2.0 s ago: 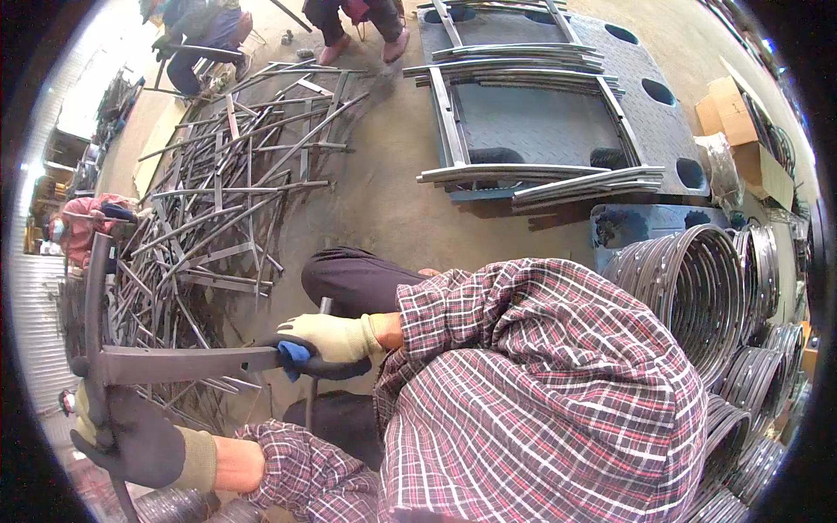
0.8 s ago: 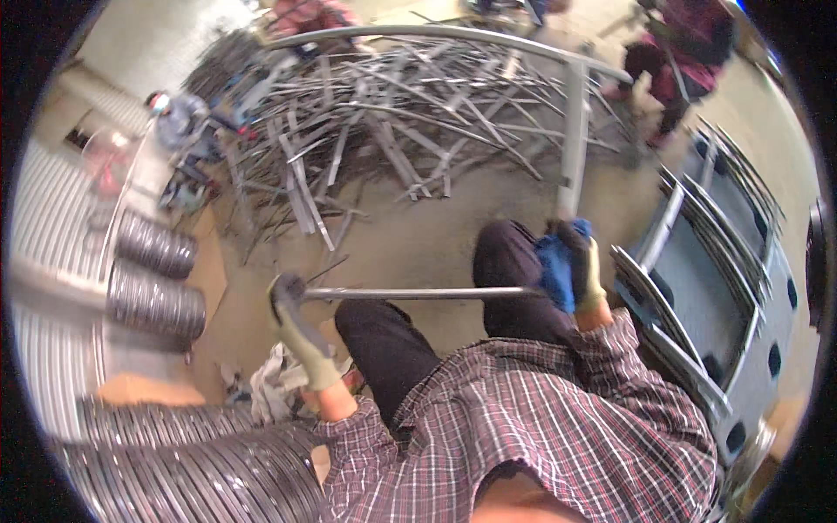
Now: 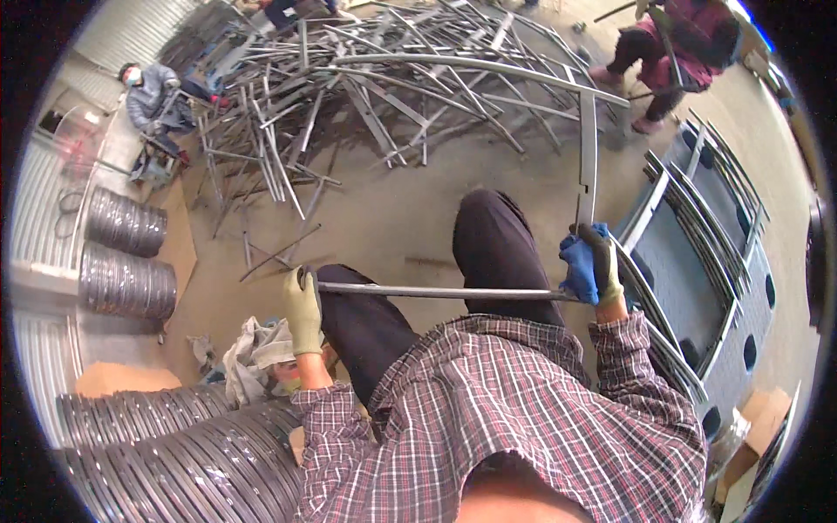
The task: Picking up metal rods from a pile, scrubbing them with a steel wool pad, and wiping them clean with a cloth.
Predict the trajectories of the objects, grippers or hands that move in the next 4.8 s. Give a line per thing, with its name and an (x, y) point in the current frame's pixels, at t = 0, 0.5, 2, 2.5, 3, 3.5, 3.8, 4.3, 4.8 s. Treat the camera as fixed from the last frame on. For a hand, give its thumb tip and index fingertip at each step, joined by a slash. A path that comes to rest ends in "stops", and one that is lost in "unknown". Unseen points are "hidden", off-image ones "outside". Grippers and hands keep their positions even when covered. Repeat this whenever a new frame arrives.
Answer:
H-shaped metal rod frame: (587, 170) (593, 174) (719, 338) (711, 350) (720, 379) (724, 364) (715, 358) stops
blue cloth: (578, 268) (584, 258) (681, 385) (676, 395) (614, 370) (625, 344) (622, 354) (620, 354) (611, 370)
left hand: (308, 273)/(300, 265) (406, 304)/(393, 290) (600, 282)/(609, 271) (602, 315)/(607, 304) (618, 331)/(624, 322) (612, 312)/(624, 304) (587, 282)/(597, 276) (563, 237)/(574, 234) (506, 191)/(517, 189)
right hand: (584, 227)/(577, 231) (584, 234)/(580, 232) (693, 375)/(695, 368) (693, 386)/(694, 391) (642, 375)/(634, 378) (650, 343)/(643, 344) (645, 350)/(636, 352) (644, 353)/(637, 365) (636, 367)/(639, 375)

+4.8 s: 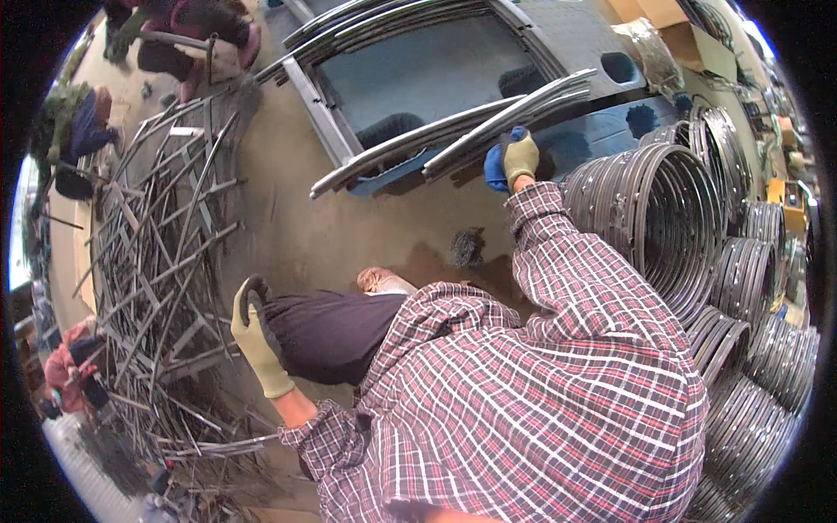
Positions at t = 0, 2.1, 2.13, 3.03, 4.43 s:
blue cloth: (497, 165) (287, 365) (295, 362) (318, 355) (289, 371)
H-shaped metal rod frame: hidden (305, 494) (305, 494) (318, 455) (314, 446)
left hand: (251, 300)/(252, 282) (294, 388)/(290, 383) (294, 388)/(289, 382) (310, 420)/(315, 410) (333, 436)/(330, 446)
right hand: (503, 135)/(516, 131) (284, 362)/(284, 362) (291, 356)/(291, 357) (315, 357)/(316, 357) (281, 373)/(281, 376)

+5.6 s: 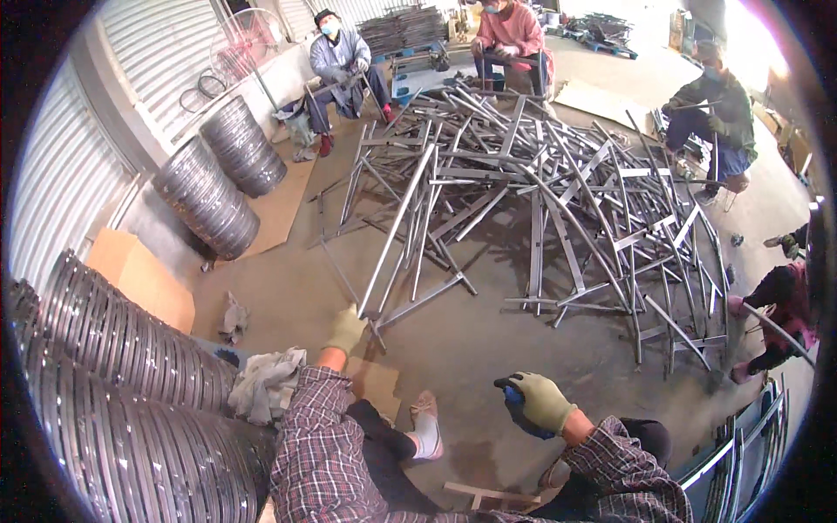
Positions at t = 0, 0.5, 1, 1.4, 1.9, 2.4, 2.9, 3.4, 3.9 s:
blue cloth: (515, 399) (519, 400) (515, 414) (510, 411) (492, 418) (449, 396) (486, 424) (491, 458) (639, 415)
H-shaped metal rod frame: (343, 277) (365, 291) (382, 289) (397, 308) (410, 321) (409, 319) (396, 319) (438, 358) (544, 343)
H-shaped metal rod frame: (421, 299) (421, 299) (421, 299) (421, 299) (421, 299) (465, 313) (488, 327) (495, 341) (495, 341)
left hand: (373, 320)/(364, 312) (374, 273)/(369, 269) (374, 259)/(374, 264) (381, 276)/(379, 284) (394, 287)/(389, 295) (394, 289)/(391, 298) (353, 275)/(350, 285) (376, 266)/(381, 269) (413, 312)/(433, 295)
right hand: (515, 398)/(503, 385) (522, 397)/(512, 386) (518, 412)/(506, 401) (513, 410)/(503, 401) (481, 397)/(482, 388) (448, 373)/(451, 376) (486, 396)/(486, 397) (484, 432)/(468, 434) (668, 387)/(646, 376)

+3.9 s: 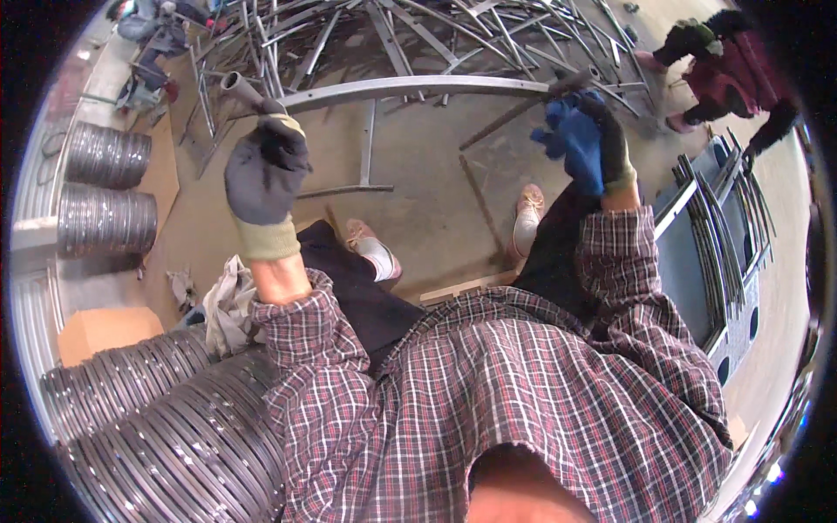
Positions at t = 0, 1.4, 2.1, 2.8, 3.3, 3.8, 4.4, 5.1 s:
blue cloth: (573, 137) (586, 333) hidden hidden hidden hidden hidden hidden
H-shaped metal rod frame: (405, 86) (387, 121) (408, 141) (475, 133) (471, 131) (490, 121) (427, 141) (492, 116)
steel wool pad: hidden hidden hidden (346, 182) (374, 180) (392, 177) (489, 113) (426, 139)
left hand: (252, 133)/(261, 105) (272, 177)/(275, 166) (278, 181)/(281, 165) (289, 160)/(307, 148) (304, 142)/(327, 126) (307, 137)/(334, 128) (320, 147)/(340, 134) (339, 135)/(357, 125)
right hand: (590, 99)/(557, 96) (599, 298)/(606, 298) (579, 302)/(583, 298) (348, 190)/(330, 156) (407, 157)/(395, 138) (415, 160)/(406, 148) (487, 112)/(483, 99) (429, 138)/(419, 115)

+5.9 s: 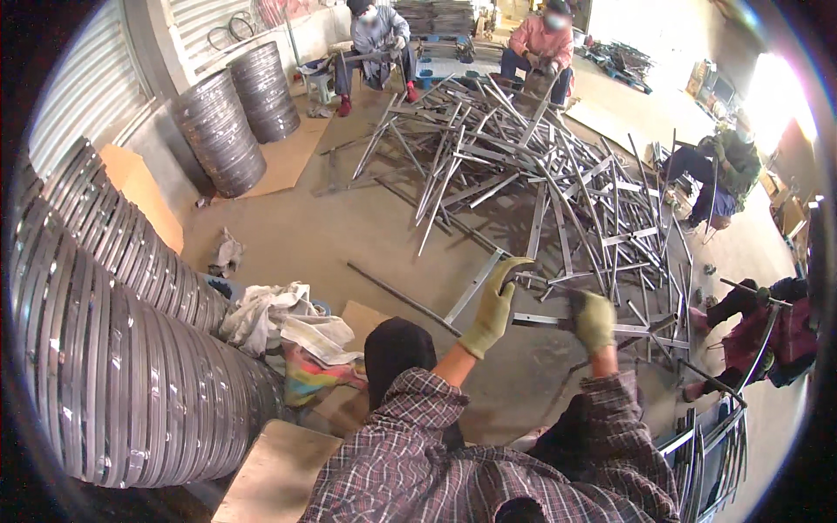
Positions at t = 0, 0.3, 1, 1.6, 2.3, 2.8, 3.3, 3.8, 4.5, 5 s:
H-shaped metal rod frame: (565, 323) (607, 339) (614, 329) (612, 304) (604, 304) (610, 307) (603, 308) (621, 315) (588, 315) (607, 312)
steel wool pad: (574, 311) (544, 320) (574, 319) (538, 292) (523, 296) (527, 298) (524, 296) (555, 306) (602, 314) (650, 311)
left hand: (512, 286)/(525, 263) (529, 299)/(543, 285) (535, 278)/(548, 259) (546, 251)/(556, 240) (532, 255)/(542, 253) (532, 258)/(542, 259) (545, 267)/(556, 257) (535, 258)/(546, 274) (533, 268)/(537, 275) (548, 277)/(548, 284)
right hand: (568, 305)/(567, 299) (554, 315)/(555, 310) (569, 319)/(576, 301) (533, 301)/(539, 281) (529, 303)/(531, 287) (541, 308)/(539, 292) (535, 308)/(533, 295) (572, 320)/(572, 306) (607, 320)/(605, 298) (658, 317)/(656, 311)

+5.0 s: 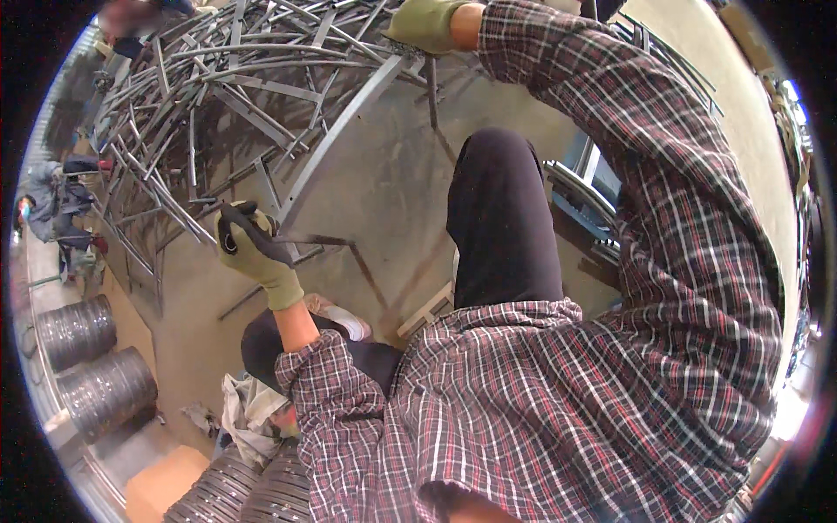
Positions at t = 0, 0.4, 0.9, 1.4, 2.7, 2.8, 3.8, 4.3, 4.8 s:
H-shaped metal rod frame: (337, 128) (325, 149) (329, 147) (318, 152) (340, 115) (343, 109) (346, 98) (331, 139) (351, 118)
steel wool pad: (405, 47) (358, 98) (389, 74) (347, 110) (302, 219) (303, 213) (305, 211) (374, 101) (425, 56)
left hand: (232, 217)/(249, 207) (223, 228)/(247, 216) (226, 218)/(244, 211) (244, 198)/(239, 180) (245, 187)/(245, 174) (245, 183)/(244, 170) (244, 209)/(250, 204) (244, 215)/(255, 212) (237, 223)/(263, 230)
right hand: (422, 42)/(413, 39) (374, 94)/(347, 90) (403, 68)/(375, 58) (349, 112)/(330, 97) (286, 237)/(286, 213) (286, 236)/(285, 214) (312, 173)/(292, 180) (384, 63)/(368, 68) (438, 32)/(429, 39)

